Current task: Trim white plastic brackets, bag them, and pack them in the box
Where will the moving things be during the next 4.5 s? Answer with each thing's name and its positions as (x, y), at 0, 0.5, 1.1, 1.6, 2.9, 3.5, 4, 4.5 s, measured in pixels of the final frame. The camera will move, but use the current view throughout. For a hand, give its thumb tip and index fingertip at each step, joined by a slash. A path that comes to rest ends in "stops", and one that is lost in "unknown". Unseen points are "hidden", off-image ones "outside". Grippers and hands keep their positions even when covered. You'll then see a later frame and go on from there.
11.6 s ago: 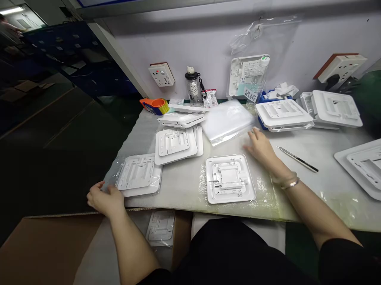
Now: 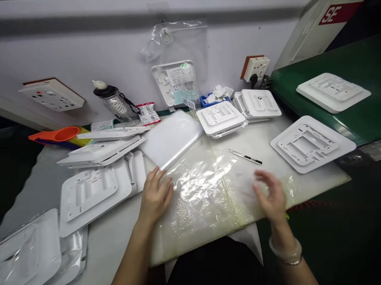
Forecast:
white plastic bracket: (311, 143) (296, 142) (288, 150) (278, 141) (273, 150) (227, 169) (166, 224) (169, 220)
white plastic bracket: (332, 92) (332, 92) (332, 92) (332, 92) (332, 92) (332, 92) (323, 92) (263, 140)
left hand: (168, 186)/(171, 181) (170, 190)/(173, 185) (175, 193)/(177, 187) (175, 191)/(178, 186) (198, 217)/(205, 202) (174, 194)/(181, 177) (147, 210)/(146, 198) (149, 206)/(143, 194)
right hand: (254, 184)/(260, 170) (287, 163)/(290, 163) (288, 172)/(294, 168) (297, 139)/(292, 142) (275, 154)/(274, 143) (240, 193)/(229, 179) (321, 68)/(317, 94) (271, 187)/(262, 170)

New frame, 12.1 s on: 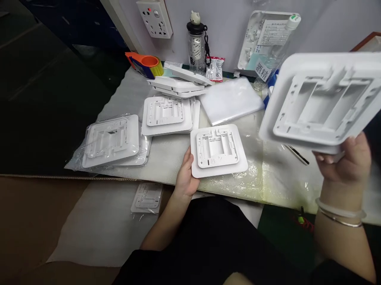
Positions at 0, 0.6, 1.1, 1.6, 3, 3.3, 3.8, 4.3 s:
white plastic bracket: (218, 150) (215, 150) (213, 153) (219, 153) (207, 153) (208, 153) (210, 153) (212, 153)
white plastic bracket: (324, 101) (293, 160) (289, 153) (283, 157) (313, 159) (267, 159) stops
right hand: (347, 141)/(344, 131) (308, 184)/(306, 178) (309, 179)/(304, 178) (300, 187)/(301, 186) (333, 182)/(328, 189) (288, 178)/(291, 178) (267, 176)/(257, 169) (285, 157)/(282, 149)

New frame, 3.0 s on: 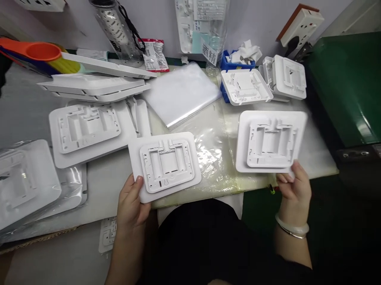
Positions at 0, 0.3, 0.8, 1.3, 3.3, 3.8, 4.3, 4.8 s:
white plastic bracket: (166, 165) (167, 164) (169, 165) (172, 165) (175, 159) (174, 158) (171, 160) (174, 157)
white plastic bracket: (271, 142) (235, 150) (234, 150) (235, 150) (239, 153) (236, 154) (232, 155) (224, 164)
left hand: (143, 172)/(146, 165) (147, 171)/(148, 164) (145, 174)/(147, 165) (146, 175)/(148, 167) (148, 171)/(151, 162) (147, 172)/(150, 162) (150, 174)/(152, 164) (155, 176)/(156, 163)
right hand: (289, 160)/(287, 165) (255, 164)/(258, 162) (237, 168)/(226, 164) (250, 143)/(246, 135) (249, 152)/(261, 159) unknown

